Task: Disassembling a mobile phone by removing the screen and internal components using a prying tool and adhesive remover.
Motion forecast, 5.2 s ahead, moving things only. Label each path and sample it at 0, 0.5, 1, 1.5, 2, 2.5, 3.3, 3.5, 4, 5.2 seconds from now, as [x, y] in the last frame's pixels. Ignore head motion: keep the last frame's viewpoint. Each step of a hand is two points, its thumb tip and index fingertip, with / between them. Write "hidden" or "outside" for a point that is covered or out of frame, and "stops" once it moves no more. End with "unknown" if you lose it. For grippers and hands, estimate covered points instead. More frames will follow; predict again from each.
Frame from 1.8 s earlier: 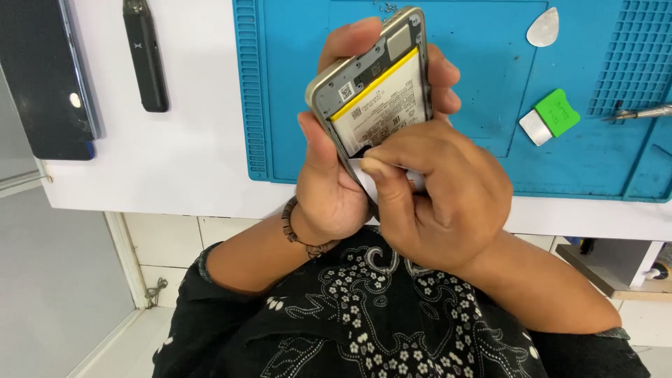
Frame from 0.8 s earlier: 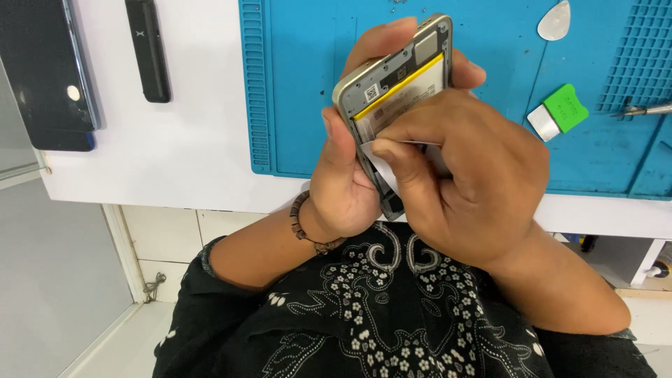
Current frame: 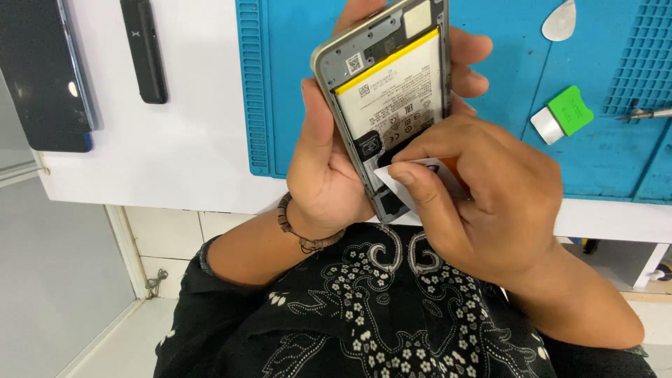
gold-framed smartphone with back removed: [393, 103] [380, 105] [390, 107] [385, 107] [391, 108] [392, 102] [397, 99] [394, 98] [385, 96] [311, 78]
white and orange plastic pry card: [422, 181] [407, 174] [401, 180] [393, 181] [389, 185] [386, 187] [385, 173] [384, 173] [364, 178] [547, 81]
left hand: [303, 84]/[380, 18] [295, 94]/[359, 26] [307, 106]/[382, 44] [303, 110]/[381, 54] [307, 116]/[385, 50] [310, 85]/[391, 34] [314, 65]/[409, 22] [311, 67]/[409, 21] [295, 59]/[401, 9] [178, 37]/outside
right hand: [403, 161]/[407, 169] [383, 154]/[389, 163] [386, 149]/[387, 158] [382, 158]/[381, 157] [391, 153]/[390, 164] [381, 147]/[394, 162] [387, 147]/[398, 149] [384, 149]/[397, 153] [373, 174]/[387, 167] [506, 102]/outside

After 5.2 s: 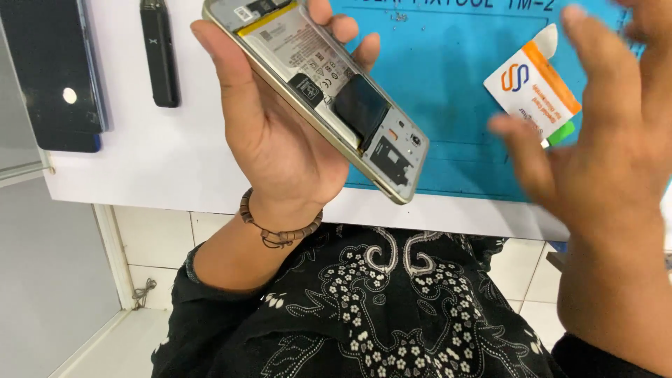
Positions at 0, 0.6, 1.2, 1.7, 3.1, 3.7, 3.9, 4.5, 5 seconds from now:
gold-framed smartphone with back removed: [320, 84] [537, 41] [477, 56] [440, 45] [432, 47] [437, 48] [439, 47] [435, 53] [402, 72]
left hand: [202, 44]/outside [388, 115]/[413, 117] [412, 144]/[444, 118] [380, 49]/outside [368, 45]/[386, 5] [358, 34]/[382, 9] [357, 36]/[380, 12] [359, 48]/[367, 32] [400, 150]/outside
right hand: [494, 110]/[572, 18] outside [437, 119]/outside [416, 140]/[488, 10] [399, 140]/[485, 2] [401, 144]/outside [398, 142]/outside [396, 141]/[514, 4] [407, 161]/[439, 19]

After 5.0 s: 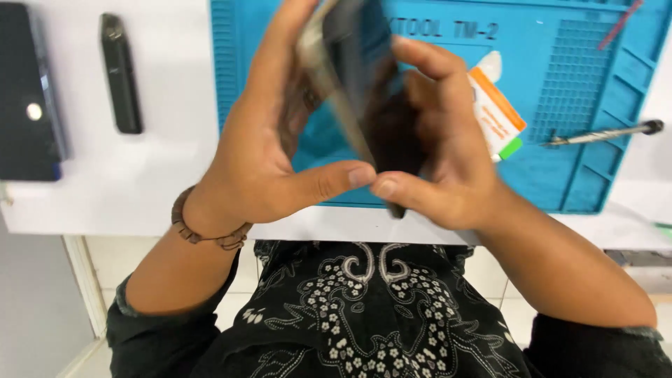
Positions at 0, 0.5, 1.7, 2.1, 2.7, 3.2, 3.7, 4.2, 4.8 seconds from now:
gold-framed smartphone with back removed: [365, 94] [354, 93] [370, 108] [372, 109] [378, 110] [381, 112] [379, 108] [401, 108] [370, 104]
thin metal teardrop pry pick: [490, 65] hidden [426, 138] [423, 135] [432, 143] [435, 146] [430, 138] [442, 141] [378, 170]
left hand: [367, 167]/outside [384, 147]/outside [425, 166]/[364, 49] [426, 169]/[367, 56] [430, 177]/[374, 64] [433, 177]/[373, 61] [426, 178]/[375, 53] [425, 185]/[394, 41] [344, 161]/[361, 90]
right hand: [375, 176]/[397, 44] [522, 72]/[502, 39] [417, 139]/[485, 131] [416, 134]/[470, 135] [427, 142]/[471, 152] [430, 145]/[480, 152] [426, 138]/[458, 145] [439, 145]/[485, 146] [373, 173]/[411, 178]

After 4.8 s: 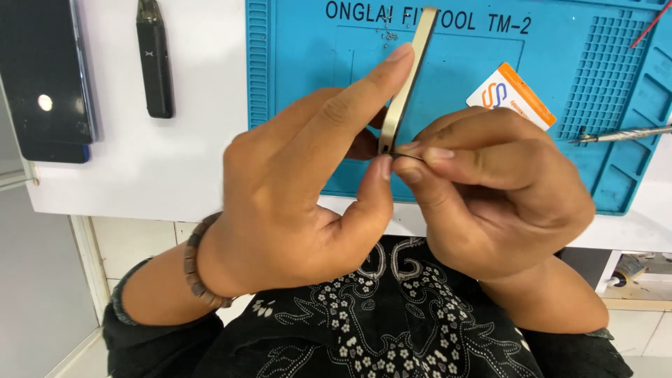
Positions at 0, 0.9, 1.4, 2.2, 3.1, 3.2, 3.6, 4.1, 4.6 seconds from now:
gold-framed smartphone with back removed: [407, 84] [399, 83] [415, 94] [397, 97] [447, 62] [448, 65] [452, 59] [458, 56] [464, 60]
thin metal teardrop pry pick: [407, 155] [361, 151] [363, 148] [484, 55] hidden hidden hidden hidden hidden
left hand: [373, 145]/[403, 68] [333, 135]/[377, 67] [331, 132]/[390, 82] [326, 102]/[355, 23] [377, 101]/[387, 89] [380, 109]/[400, 85] [377, 115]/[399, 79] [387, 118]/[398, 87] [380, 132]/[395, 96]
right hand: [400, 159]/[442, 164] [370, 160]/[376, 154] [371, 155]/[383, 155] [474, 96]/[524, 3] [452, 88]/[497, 1] [451, 89]/[494, 14] [454, 75]/[487, 36] [465, 67]/[486, 40] [474, 82]/[488, 27]

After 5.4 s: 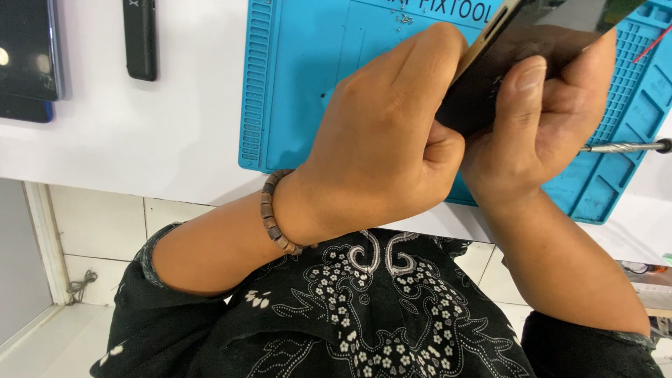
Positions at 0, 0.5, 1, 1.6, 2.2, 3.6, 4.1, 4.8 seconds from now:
gold-framed smartphone with back removed: [514, 50] [515, 51] [513, 53] [498, 69] [494, 70] [488, 70] [499, 68] [469, 60]
left hand: [412, 134]/[434, 93] [412, 127]/[449, 84] [411, 128]/[452, 84] [425, 130]/[471, 41] [413, 128]/[454, 73] [400, 129]/[441, 82] [395, 129]/[424, 98] [379, 97]/[408, 53]
right hand: [536, 68]/[534, 32] [541, 65]/[532, 43] [543, 67]/[530, 61] [546, 61]/[522, 71] [547, 54]/[515, 69] [540, 45]/[520, 42] [568, 44]/[536, 38] [549, 67]/[554, 24]

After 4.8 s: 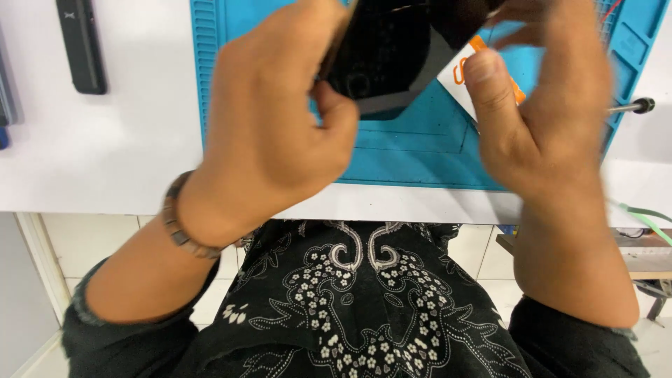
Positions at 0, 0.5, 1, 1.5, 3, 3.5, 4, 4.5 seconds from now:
gold-framed smartphone with back removed: [404, 47] [421, 44] [425, 44] [425, 34] [412, 179] [402, 177] [399, 170] [420, 168]
white and orange plastic pry card: [475, 82] [482, 84] [427, 122] [411, 103] [444, 246] [450, 248] [445, 259] [445, 262]
left hand: [317, 97]/[338, 47] [326, 102]/[328, 77] [346, 96]/[347, 82] [356, 86]/[359, 94] [388, 266]/[396, 221] [402, 257]/[394, 228] [400, 222]/[397, 226] [399, 250]/[411, 218]
right hand: [488, 47]/outside [478, 87]/[513, 88] [438, 89]/[418, 99] [407, 62]/[402, 76] [447, 202]/[444, 205] [455, 226]/[449, 227] [442, 239]/[447, 231] [446, 218]/[442, 232]

